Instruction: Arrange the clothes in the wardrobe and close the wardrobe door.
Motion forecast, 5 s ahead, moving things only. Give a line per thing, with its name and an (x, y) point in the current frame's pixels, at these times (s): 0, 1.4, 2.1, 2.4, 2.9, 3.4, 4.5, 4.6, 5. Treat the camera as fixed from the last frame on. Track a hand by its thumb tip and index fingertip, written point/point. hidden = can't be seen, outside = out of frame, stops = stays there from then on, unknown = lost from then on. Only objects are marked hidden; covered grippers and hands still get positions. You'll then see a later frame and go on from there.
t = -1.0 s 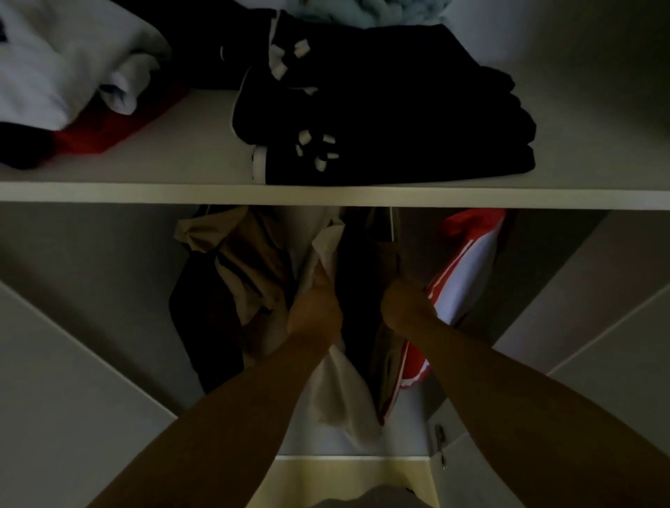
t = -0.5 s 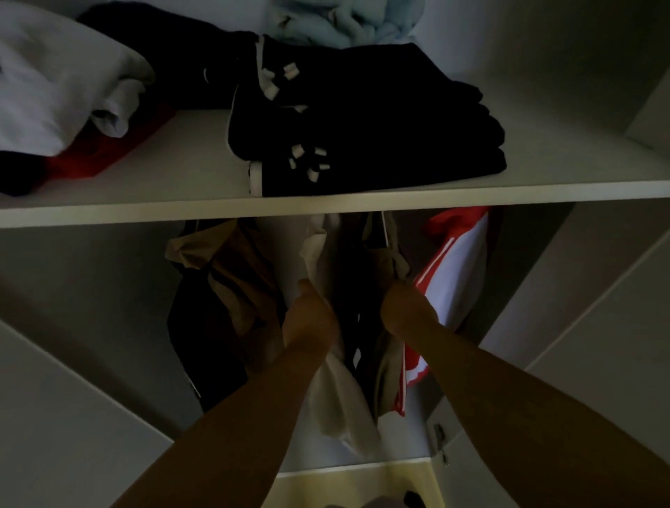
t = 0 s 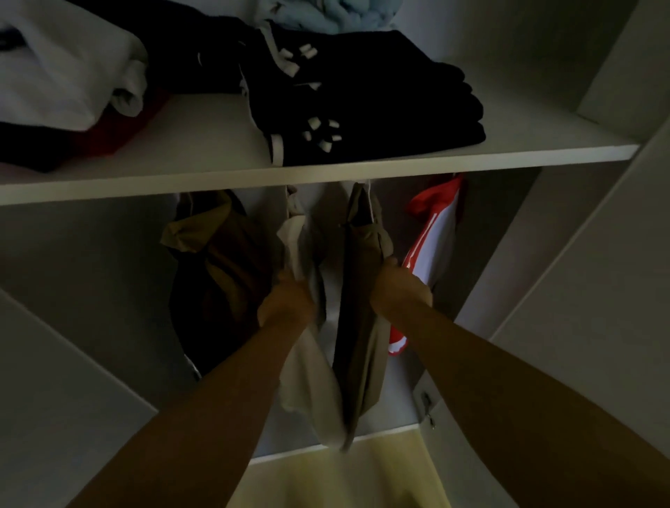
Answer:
cream hanging garment: (306, 335) outside outside hidden hidden hidden hidden hidden hidden
white wardrobe door with black knob: (52, 403) outside (108, 317) (138, 244) (145, 222) (148, 234) (414, 489) stops
white wardrobe door with black knob: (597, 314) (597, 314) (597, 314) (597, 314) (597, 314) (597, 314) outside outside outside

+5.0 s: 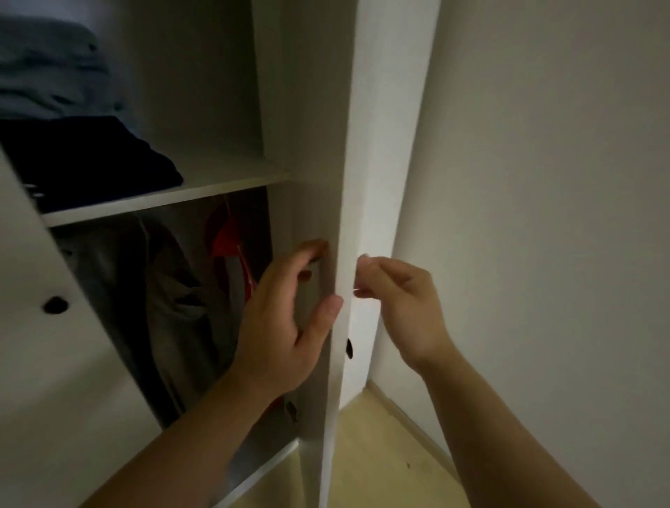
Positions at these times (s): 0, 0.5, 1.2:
white wardrobe door with black knob: (327, 225) (225, 216) (214, 186)
left hand: (339, 284)/(328, 244) (108, 275)/(91, 228) (45, 254)/(46, 188)
right hand: (371, 254)/(348, 271) (179, 278)/(175, 265) (135, 243)/(130, 225)

